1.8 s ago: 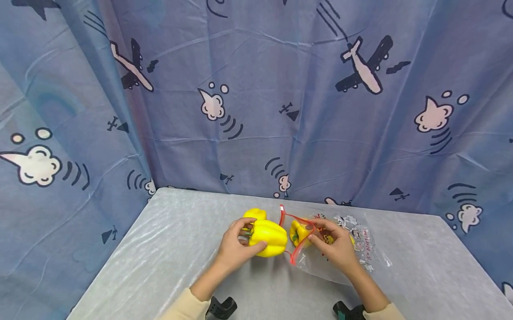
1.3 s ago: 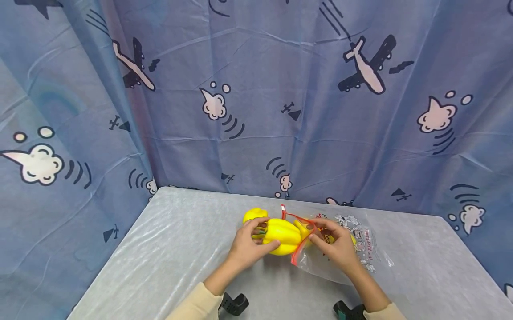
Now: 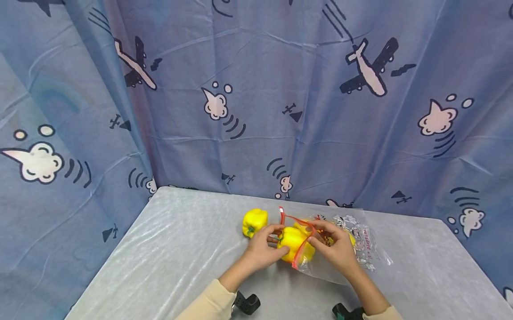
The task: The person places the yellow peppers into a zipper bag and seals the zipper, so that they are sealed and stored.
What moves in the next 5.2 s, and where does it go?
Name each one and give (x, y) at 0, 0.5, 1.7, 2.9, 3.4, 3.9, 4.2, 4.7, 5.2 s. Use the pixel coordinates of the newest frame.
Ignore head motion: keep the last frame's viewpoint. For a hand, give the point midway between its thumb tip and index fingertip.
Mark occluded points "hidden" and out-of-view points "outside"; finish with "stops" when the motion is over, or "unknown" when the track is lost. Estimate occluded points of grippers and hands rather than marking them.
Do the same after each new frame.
yellow bell pepper: (297, 245) (298, 248) (314, 254) (318, 259) stops
left hand: (296, 237) (296, 239) (312, 245) (298, 241) (285, 235) (266, 217) stops

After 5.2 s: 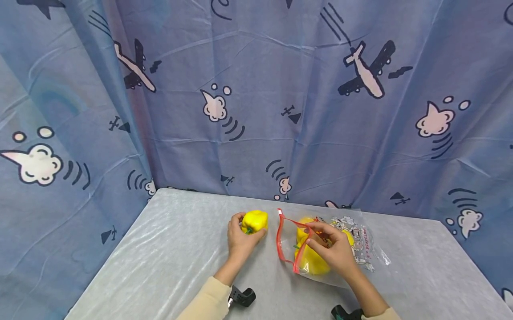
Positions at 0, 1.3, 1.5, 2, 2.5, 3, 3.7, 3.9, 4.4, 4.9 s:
yellow bell pepper: (255, 223) (278, 241) (283, 241) (290, 243) (296, 245) (300, 245) (301, 246) (305, 248) (312, 250) (310, 254)
left hand: (264, 221) (278, 233) (282, 234) (290, 235) (296, 237) (301, 238) (297, 239) (301, 241) (307, 242) (305, 244)

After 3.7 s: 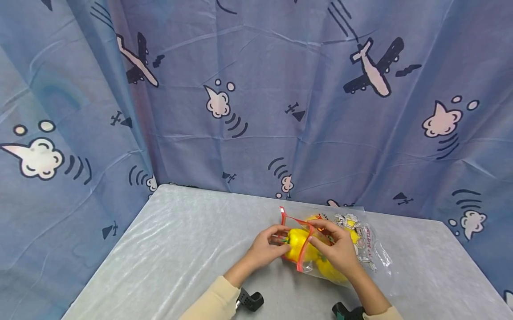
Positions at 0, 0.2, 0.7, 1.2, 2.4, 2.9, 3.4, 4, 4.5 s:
yellow bell pepper: (303, 245) (307, 247) (314, 250) stops
left hand: (299, 238) (303, 239) (309, 241) (307, 243) (286, 228) (285, 218) (285, 210) (288, 208) (291, 206)
right hand: (317, 229) (317, 230) (316, 230) (316, 231) (306, 237) (304, 210) (294, 203) stops

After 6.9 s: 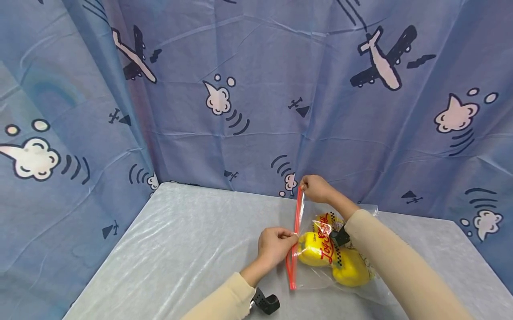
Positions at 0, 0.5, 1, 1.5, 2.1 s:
left hand: (304, 237) (305, 244) (305, 241) (305, 243) (304, 259)

